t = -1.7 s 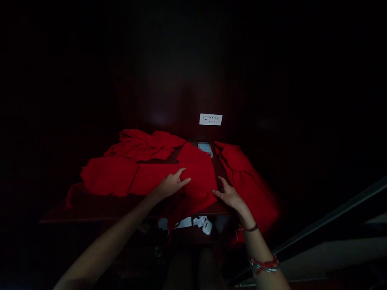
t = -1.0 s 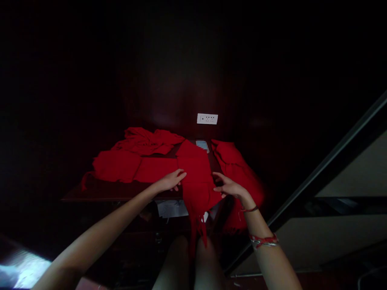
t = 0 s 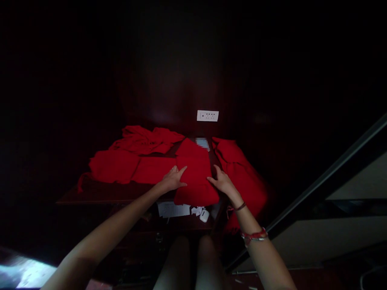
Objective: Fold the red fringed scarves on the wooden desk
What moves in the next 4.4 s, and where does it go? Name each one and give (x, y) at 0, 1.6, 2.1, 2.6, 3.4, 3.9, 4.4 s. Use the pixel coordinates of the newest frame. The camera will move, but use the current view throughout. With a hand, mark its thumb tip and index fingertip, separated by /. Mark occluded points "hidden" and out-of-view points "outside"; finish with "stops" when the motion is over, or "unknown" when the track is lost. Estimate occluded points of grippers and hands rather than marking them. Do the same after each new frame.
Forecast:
red fringed scarf: (186, 174) (184, 167) (183, 167) (181, 169) (184, 169) stops
left hand: (186, 184)/(185, 167) (177, 157)/(172, 151) (175, 155)/(171, 149) (172, 157)/(168, 151) (184, 159)/(183, 154) (185, 160)/(181, 152) (186, 161)/(185, 156)
right hand: (209, 178)/(213, 167) (195, 162)/(199, 158) (185, 158)/(188, 154) (182, 165)/(182, 156) (207, 156)/(209, 150) (204, 158)/(209, 149) (203, 158)/(210, 149)

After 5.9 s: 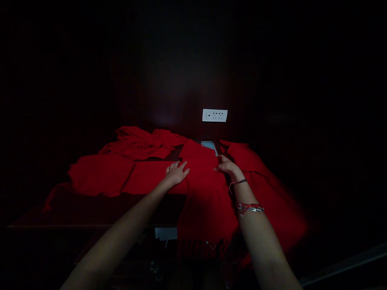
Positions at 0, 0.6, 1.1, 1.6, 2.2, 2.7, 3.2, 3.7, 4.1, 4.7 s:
left hand: (189, 168)/(186, 161) (191, 168)/(184, 161) (187, 166)/(184, 161) (192, 170)/(187, 161) (194, 170)/(188, 164) (197, 184)/(196, 168) (192, 192)/(198, 195) (195, 187)/(195, 188) (191, 188)/(194, 190) (196, 188)/(197, 188)
right hand: (215, 170)/(216, 157) (214, 162)/(219, 153) (215, 171)/(217, 158) (215, 164)/(223, 151) unknown

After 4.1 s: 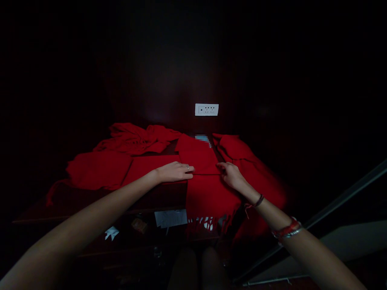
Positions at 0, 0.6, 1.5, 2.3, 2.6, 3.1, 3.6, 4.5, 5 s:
left hand: (188, 176)/(191, 178) (193, 176)/(193, 177) (191, 179)/(196, 176) (195, 168)/(192, 158) (196, 170)/(192, 161) unknown
right hand: (225, 175)/(216, 165) (221, 174)/(214, 169) (224, 179)/(212, 172) (200, 172)/(198, 161) (199, 170)/(199, 160) (198, 163)/(202, 155) (201, 163)/(203, 156) (201, 172)/(201, 163) (194, 165)/(196, 158)

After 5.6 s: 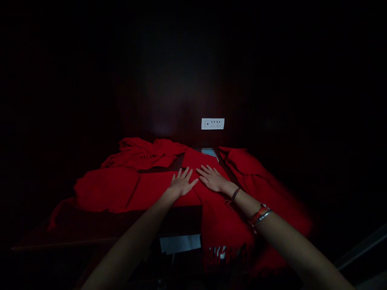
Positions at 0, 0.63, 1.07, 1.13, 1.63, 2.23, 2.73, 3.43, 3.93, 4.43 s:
red fringed scarf: (196, 189) (196, 190) (195, 188) (195, 188) (189, 188) (207, 188) (206, 186) (207, 190) stops
left hand: (198, 180)/(192, 170) (196, 179)/(190, 170) (187, 177)/(181, 167) (177, 174)/(170, 164) (98, 177)/(96, 176) (205, 148)/(205, 141) (199, 165)/(199, 163) (193, 171)/(192, 164) (199, 172)/(201, 165) (196, 171)/(196, 164)
right hand: (202, 177)/(200, 169) (209, 181)/(209, 172) (202, 172)/(203, 164) (198, 171)/(198, 164) (186, 173)/(185, 166) (212, 152)/(207, 159) (216, 155)/(215, 153) (222, 166)/(218, 159) (221, 179)/(217, 174) (220, 183)/(216, 180)

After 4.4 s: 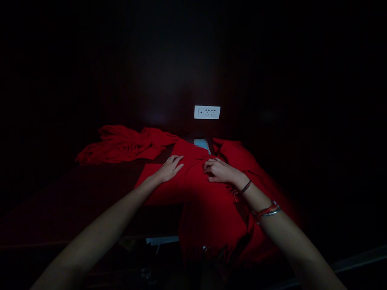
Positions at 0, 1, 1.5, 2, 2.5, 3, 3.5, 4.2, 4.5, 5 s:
left hand: (183, 165)/(184, 157) (180, 166)/(180, 158) (180, 167)/(180, 158) (180, 167)/(180, 159) (180, 167)/(180, 159) (180, 167)/(180, 158) (179, 165)/(179, 156) (189, 198)/(193, 198) (191, 204)/(192, 203) (196, 185)/(194, 170)
right hand: (208, 179)/(204, 175) (219, 190)/(220, 185) (227, 178)/(223, 177) (227, 184)/(221, 179) (235, 168)/(232, 165) (226, 183)/(221, 179) (238, 197)/(235, 195) (226, 197)/(222, 195) (229, 199)/(224, 198) (209, 174)/(208, 162)

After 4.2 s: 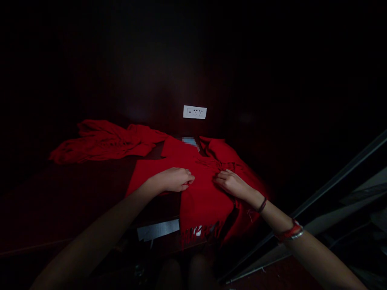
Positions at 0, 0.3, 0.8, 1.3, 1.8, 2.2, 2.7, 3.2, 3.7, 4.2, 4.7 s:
red fringed scarf: (192, 179) (191, 179) (191, 180) (191, 179) (190, 178) (189, 178) (191, 169) (192, 160) (199, 163) (202, 164) (197, 164)
left hand: (188, 186)/(190, 186) (189, 190)/(190, 190) (191, 176)/(187, 164) (188, 170)/(184, 160) (182, 166)/(176, 157) (169, 159)/(158, 153) (164, 153)/(155, 146) (165, 146)/(164, 146) (172, 157)/(173, 152) (172, 158)/(172, 152) (190, 157)/(187, 141)
right hand: (217, 183)/(213, 182) (219, 184)/(215, 184) (201, 166)/(199, 156) (211, 158)/(208, 151) (207, 156)/(208, 157) (208, 155)/(207, 155) (215, 127)/(214, 124) (226, 92)/(225, 86) (255, 96)/(257, 89) (233, 100)/(233, 94) (202, 103)/(200, 98)

